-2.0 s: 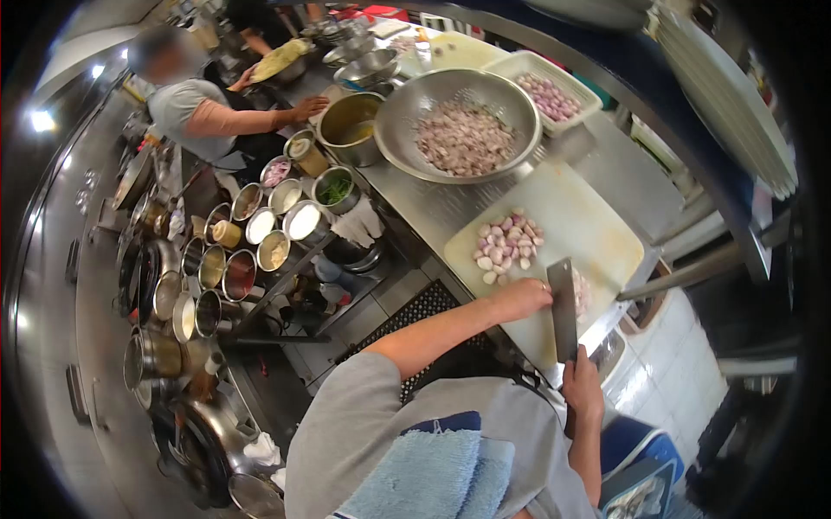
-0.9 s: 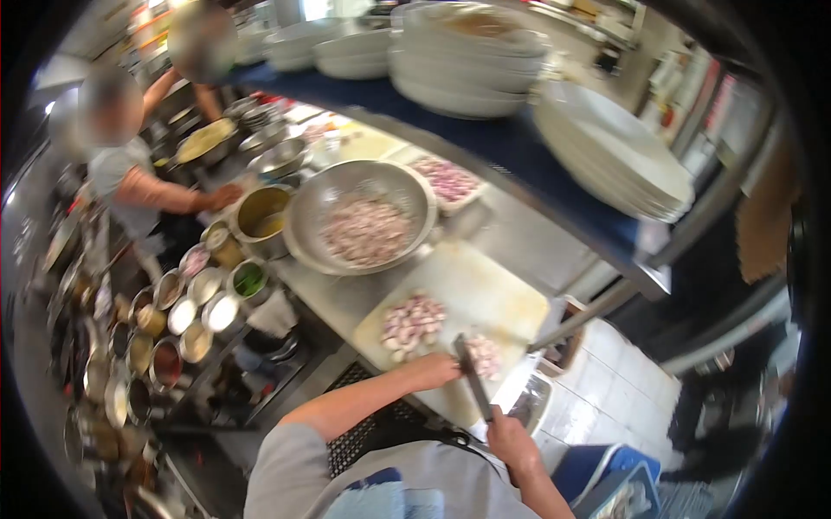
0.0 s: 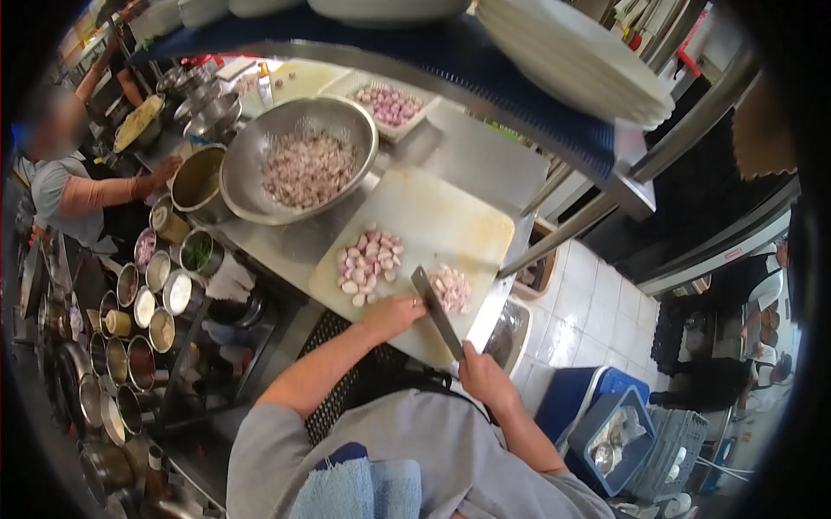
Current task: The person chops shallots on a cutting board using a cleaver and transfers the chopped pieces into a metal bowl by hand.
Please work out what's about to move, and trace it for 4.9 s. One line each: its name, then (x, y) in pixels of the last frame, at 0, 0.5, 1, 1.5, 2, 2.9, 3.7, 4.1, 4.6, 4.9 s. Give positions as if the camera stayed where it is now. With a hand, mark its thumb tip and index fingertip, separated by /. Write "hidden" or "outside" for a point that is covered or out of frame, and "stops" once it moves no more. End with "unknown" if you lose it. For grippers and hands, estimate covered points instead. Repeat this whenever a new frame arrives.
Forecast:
peeled shallot: hidden hidden hidden hidden (403, 296) (423, 308) stops
left hand: (416, 318)/(422, 314) (417, 314)/(424, 310) (413, 309)/(421, 305) (395, 280)/(396, 275) (409, 302)/(412, 292) (415, 306)/(418, 291) (418, 310)/(422, 305) stops

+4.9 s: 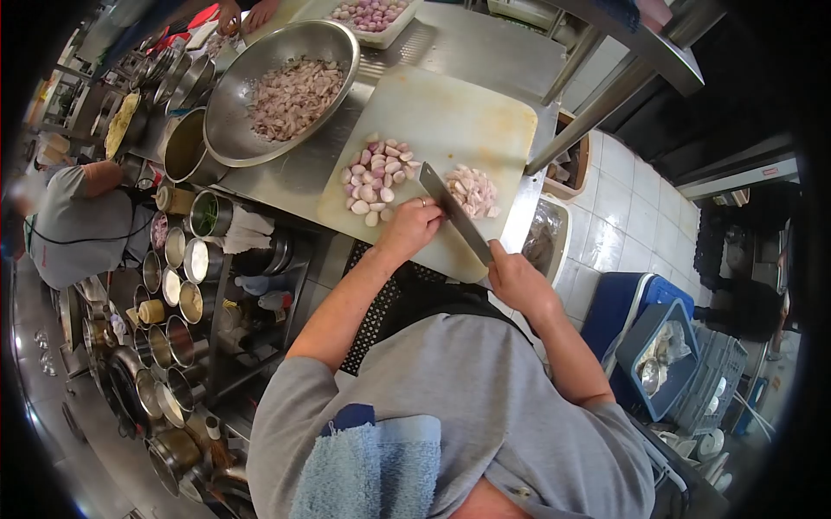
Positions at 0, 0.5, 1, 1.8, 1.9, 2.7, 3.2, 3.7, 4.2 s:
steel cleaver: (457, 215) (464, 214) (459, 220) (461, 218) (456, 216) (467, 232) (474, 219) (462, 219) (458, 218)
left hand: (438, 221)/(442, 214) (429, 212)/(432, 205) (431, 216)/(442, 209) (435, 215)/(442, 210) (435, 215)/(442, 209) (406, 176)/(414, 167) (442, 225)/(442, 212) (436, 217)/(439, 211) (438, 214)/(438, 212)
right hand: (493, 266)/(496, 254) (497, 267)/(501, 256) (496, 272)/(497, 261) (498, 274)/(501, 262) (492, 269)/(496, 257) (507, 279)/(508, 266) (505, 271)/(509, 263) (498, 274)/(500, 262) (494, 275)/(495, 257)

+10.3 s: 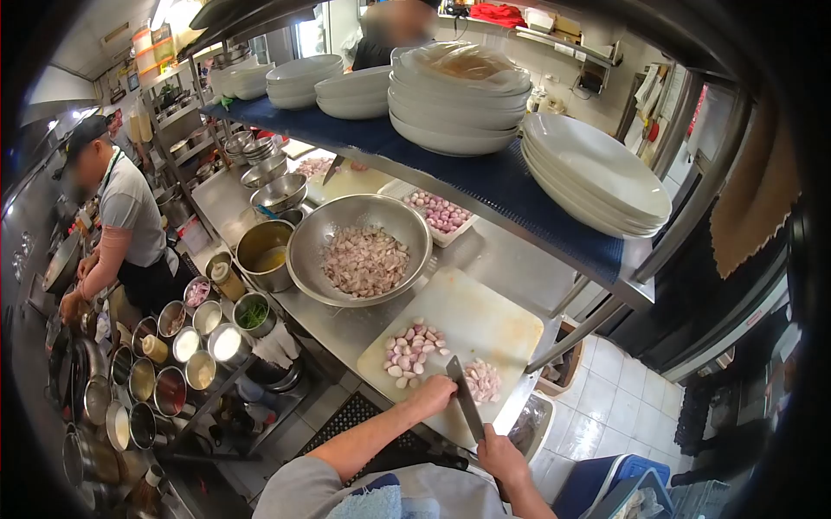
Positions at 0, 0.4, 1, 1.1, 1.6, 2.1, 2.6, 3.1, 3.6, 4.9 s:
peeled shallot: hidden hidden hidden hidden (401, 380) (401, 380) (398, 371) (434, 387) (446, 393) (448, 391)
left hand: (448, 395)/(449, 396) (452, 396)/(453, 395) (449, 398)/(450, 395) (447, 397)/(448, 395) (443, 397)/(448, 394) (442, 396)/(450, 391) (408, 383)/(412, 378) (434, 393)/(437, 384) (446, 397)/(451, 392) (445, 395)/(450, 392)

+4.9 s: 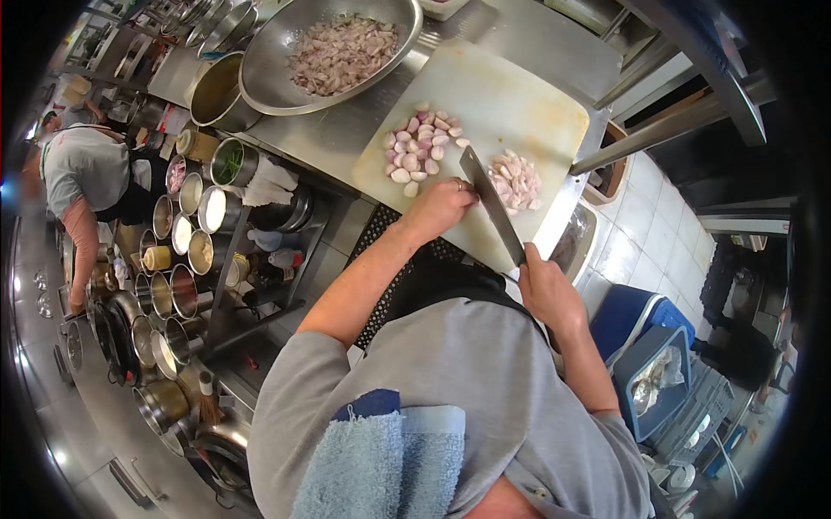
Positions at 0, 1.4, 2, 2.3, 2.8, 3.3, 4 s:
left hand: (469, 204)/(476, 199) (472, 204)/(481, 199) (472, 205)/(479, 199) (429, 176)/(437, 168) (479, 203)/(478, 195) stops

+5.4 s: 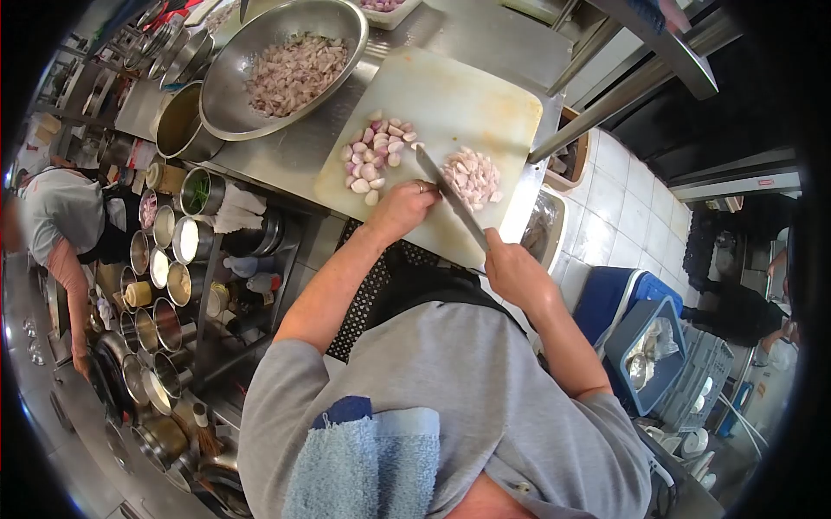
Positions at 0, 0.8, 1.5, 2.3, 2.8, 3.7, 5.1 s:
steel cleaver: (453, 200) (454, 201) (469, 176) (479, 186) (486, 190) (469, 211) (459, 203)
left hand: (428, 202)/(440, 196) (430, 203)/(438, 198) (442, 193)/(442, 184) (447, 200)/(449, 194) (452, 194)/(454, 186) (389, 161)/(394, 156) (433, 201)/(440, 195)
right hand: (489, 256)/(492, 246) (489, 257)/(494, 247) (495, 228)/(501, 226) (505, 244)/(511, 239) (510, 247)/(514, 245) (502, 268)/(505, 258) (492, 258)/(497, 244)

